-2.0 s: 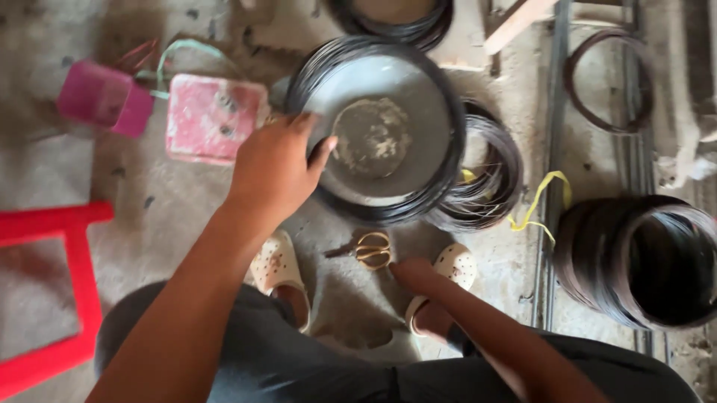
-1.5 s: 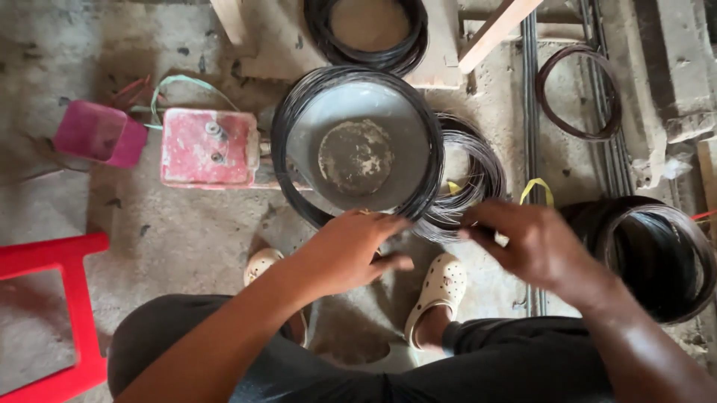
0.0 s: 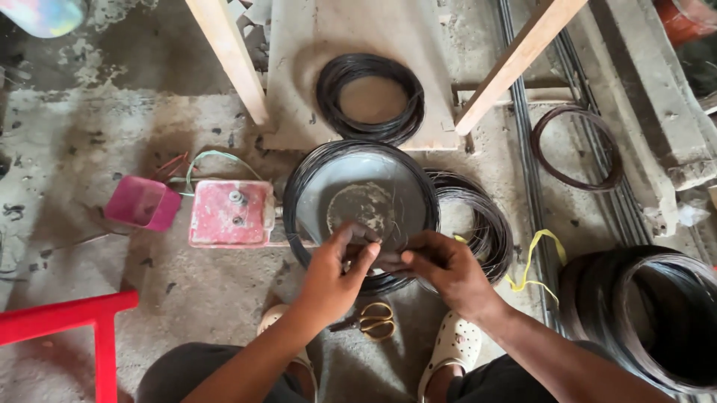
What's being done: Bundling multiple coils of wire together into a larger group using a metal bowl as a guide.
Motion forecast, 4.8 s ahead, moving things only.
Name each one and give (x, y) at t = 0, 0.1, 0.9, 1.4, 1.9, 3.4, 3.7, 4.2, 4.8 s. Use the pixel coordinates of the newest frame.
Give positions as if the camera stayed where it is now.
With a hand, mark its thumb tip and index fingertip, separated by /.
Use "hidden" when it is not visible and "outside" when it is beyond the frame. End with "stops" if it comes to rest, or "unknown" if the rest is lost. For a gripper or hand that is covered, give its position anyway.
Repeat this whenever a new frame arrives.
thin piece of tie wire: (394, 241) (394, 239) (390, 235) (403, 224) (418, 216) (401, 200) (387, 221) (381, 229) (378, 235)
left hand: (371, 242)/(372, 237) (369, 245)/(373, 239) (359, 254)/(358, 244) (350, 232)/(339, 199) (367, 252)/(361, 223) (359, 219)/(360, 207) (357, 218)/(353, 208) (374, 231)/(371, 219) (361, 243)/(362, 218)
right hand: (398, 257)/(392, 251) (402, 256)/(400, 252) (443, 237)/(438, 235) (443, 232)/(437, 229) (473, 209)/(466, 206) (471, 195)/(469, 183) (425, 247)/(415, 233) (400, 247)/(391, 228) (418, 244)/(401, 241)

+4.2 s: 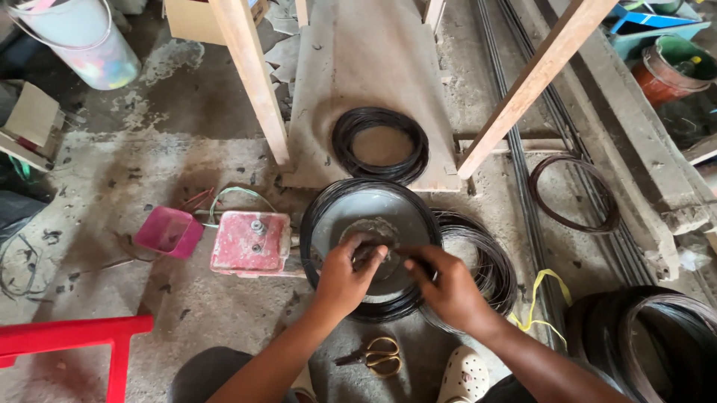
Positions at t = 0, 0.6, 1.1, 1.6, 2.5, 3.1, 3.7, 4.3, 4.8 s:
thin piece of tie wire: (391, 250) (389, 253) (389, 258) (391, 261) (405, 280) (400, 307) (404, 308) (395, 284) (394, 269)
left hand: (385, 251)/(382, 242) (374, 257)/(376, 234) (373, 262)/(379, 255) (382, 270)/(381, 263) (401, 291)/(399, 280) (397, 308)/(395, 302) (404, 311)/(401, 304) (403, 286)/(394, 285) (398, 274)/(396, 269)
right hand: (408, 266)/(400, 250) (423, 263)/(409, 261) (431, 269)/(413, 265) (427, 281)/(412, 270) (412, 289)/(403, 274) (425, 314)/(404, 309) (411, 314)/(410, 308) (409, 286)/(409, 281) (413, 272)/(415, 267)

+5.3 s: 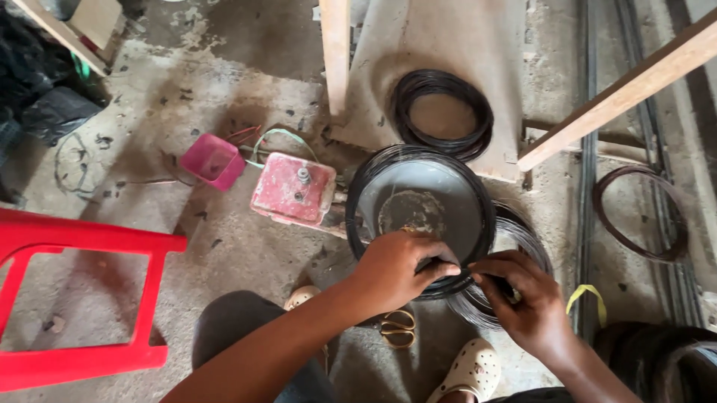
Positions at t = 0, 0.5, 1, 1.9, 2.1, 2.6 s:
thin piece of tie wire: (460, 266) (457, 289) (464, 307) (471, 267) (473, 255) (474, 258)
left hand: (458, 271)/(455, 267) (453, 292)/(452, 286) (458, 303)/(462, 298) (469, 276)/(462, 270) (471, 264)/(465, 261) (458, 266)/(468, 256)
right hand: (476, 279)/(474, 271) (474, 304)/(465, 296) (471, 315)/(469, 309) (480, 273)/(491, 268) (479, 260)/(487, 260) (483, 270)/(483, 261)

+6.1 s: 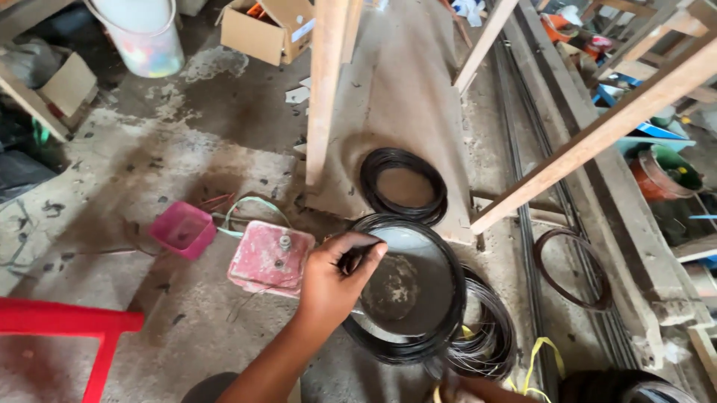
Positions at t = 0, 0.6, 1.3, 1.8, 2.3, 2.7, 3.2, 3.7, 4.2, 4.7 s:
gold-handled scissors: (439, 386) (512, 355) (501, 358) (494, 354) (498, 355) (497, 341) (496, 341) (504, 345) (483, 350) (487, 356)
thin piece of tie wire: (379, 243) (453, 285) (466, 291) (464, 296) (471, 300) (455, 285) (459, 291) (467, 295) (466, 297) (464, 300)
left hand: (383, 250)/(381, 247) (431, 281)/(430, 284) (457, 298)/(448, 298) (461, 305)/(455, 303) (464, 310)/(458, 310) (446, 295)/(440, 301) (452, 301)/(450, 304) (456, 304)/(456, 309) (455, 303)/(454, 307) (455, 307)/(443, 315)
right hand: (479, 392)/(458, 375) (544, 385)/(481, 356) (519, 374)/(470, 349) (495, 358)/(466, 360) (517, 375)/(470, 357) (524, 334)/(472, 375) (536, 334)/(492, 373) (551, 339)/(501, 380) (473, 363)/(473, 351) (476, 370)/(473, 360)

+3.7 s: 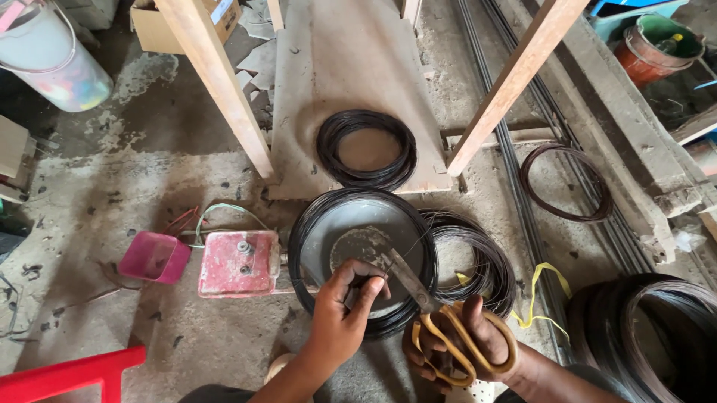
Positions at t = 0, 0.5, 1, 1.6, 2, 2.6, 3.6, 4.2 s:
gold-handled scissors: (437, 312) (433, 314) (436, 320) (434, 321) (433, 302) (434, 316) (443, 319) (440, 296)
left hand: (379, 283)/(383, 286) (377, 282)/(380, 285) (382, 284)/(375, 293) (381, 284)/(365, 301) (383, 285)/(372, 301) (382, 281)/(370, 295) (383, 282)/(369, 291) (385, 282)/(371, 302)
right hand: (479, 298)/(441, 348) (419, 333)/(424, 317) (419, 342)/(424, 327) (434, 339)/(430, 341) (416, 328)/(447, 300) (452, 322)/(434, 346) (438, 346)/(431, 331) (436, 314)/(453, 285)

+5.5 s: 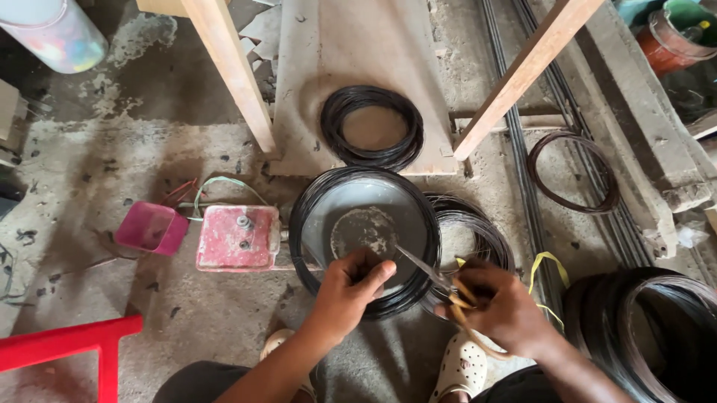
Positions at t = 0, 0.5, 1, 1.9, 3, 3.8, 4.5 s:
gold-handled scissors: (453, 294) (447, 290) (455, 301) (456, 294) (452, 295) (478, 272) (534, 275)
thin piece of tie wire: (395, 261) (394, 261) (394, 259) (394, 256) (392, 261) (388, 258) (373, 285)
left hand: (391, 268)/(379, 282) (390, 269)/(378, 283) (389, 265)/(376, 278) (390, 263)/(372, 279) (389, 267)/(389, 274) (381, 262)/(388, 271) (369, 293)/(375, 308)
right hand: (438, 310)/(451, 295) (435, 310)/(448, 281) (439, 324)/(441, 311) (440, 317)/(438, 302) (436, 314)/(441, 296) (461, 281)/(481, 271) (516, 302)/(513, 281)

